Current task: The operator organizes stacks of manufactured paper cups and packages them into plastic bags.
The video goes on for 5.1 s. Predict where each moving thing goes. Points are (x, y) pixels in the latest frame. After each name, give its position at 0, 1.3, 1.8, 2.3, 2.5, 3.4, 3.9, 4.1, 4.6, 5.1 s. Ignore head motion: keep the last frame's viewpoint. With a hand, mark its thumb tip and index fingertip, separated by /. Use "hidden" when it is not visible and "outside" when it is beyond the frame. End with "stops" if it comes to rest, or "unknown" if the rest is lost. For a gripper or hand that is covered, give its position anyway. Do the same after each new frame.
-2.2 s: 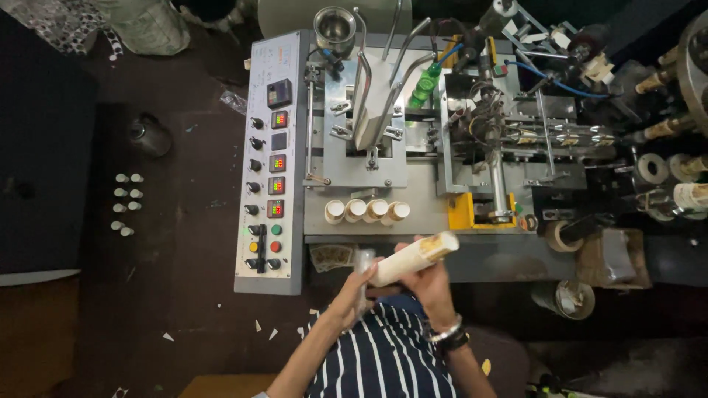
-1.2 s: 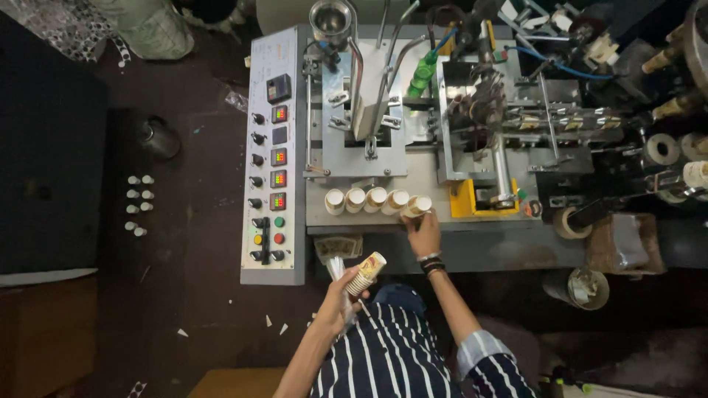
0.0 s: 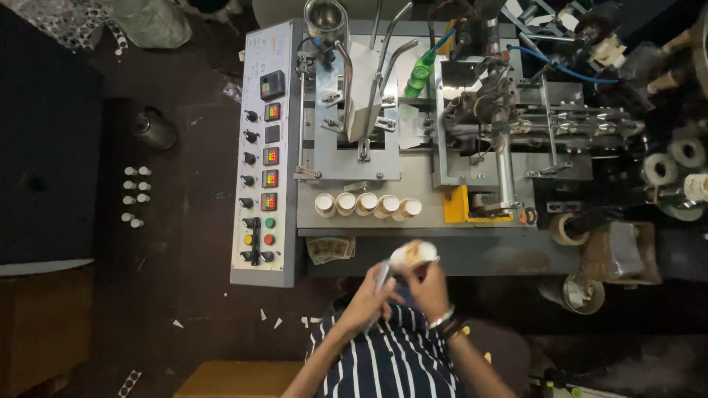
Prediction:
tall stack of paper cups: (407, 209) (407, 209) (407, 209) (407, 209) (407, 209) (407, 209) (398, 264) (389, 303) (402, 329) hidden
short stack of paper cups: (413, 256) (428, 199) stops
bunch of clear plastic bags: (381, 285) (420, 259) (426, 251) (416, 253) (401, 255) (381, 239) (369, 256) (376, 251) (368, 282) outside
clear plastic bag: hidden hidden (438, 266) (446, 291) (442, 294) (426, 276) (405, 284) (389, 304) (401, 329) hidden
left hand: (387, 277)/(388, 270) (429, 268)/(427, 268) (431, 263)/(431, 246) (435, 260)/(436, 258) (426, 264)/(429, 263) (409, 240)/(409, 238) (381, 254)/(386, 255) (394, 257)/(398, 258) (388, 293)/(389, 286) (329, 378)/(312, 359)
right hand: (399, 264)/(408, 248) (437, 252)/(439, 257) (444, 243)/(440, 247) (442, 254)/(433, 245) (443, 251)/(437, 249) (427, 221)/(423, 218) (401, 238)/(400, 233) (409, 260)/(403, 275) (392, 285)/(385, 275) (385, 311)/(378, 301)

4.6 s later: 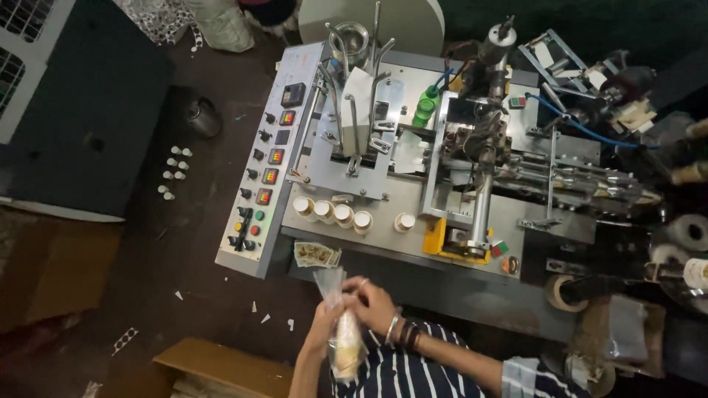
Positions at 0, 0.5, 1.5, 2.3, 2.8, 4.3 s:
tall stack of paper cups: (363, 221) (363, 221) (363, 221) (363, 221) (363, 221) (315, 329)
bunch of clear plastic bags: (330, 290) (239, 389) (350, 285) (339, 272) (353, 281) (322, 263)
clear plastic bag: hidden hidden (371, 318) (375, 311) (361, 325) (320, 326)
left hand: (344, 305)/(351, 299) (276, 373)/(267, 351) (360, 293)/(366, 297) (366, 285)/(370, 282) (364, 297)/(367, 297) (340, 283)/(345, 270)
right hand: (346, 296)/(346, 286) (338, 322)/(336, 310) (382, 286)/(381, 289) (379, 277)/(370, 269) (366, 301)/(365, 305) (342, 288)/(333, 293)

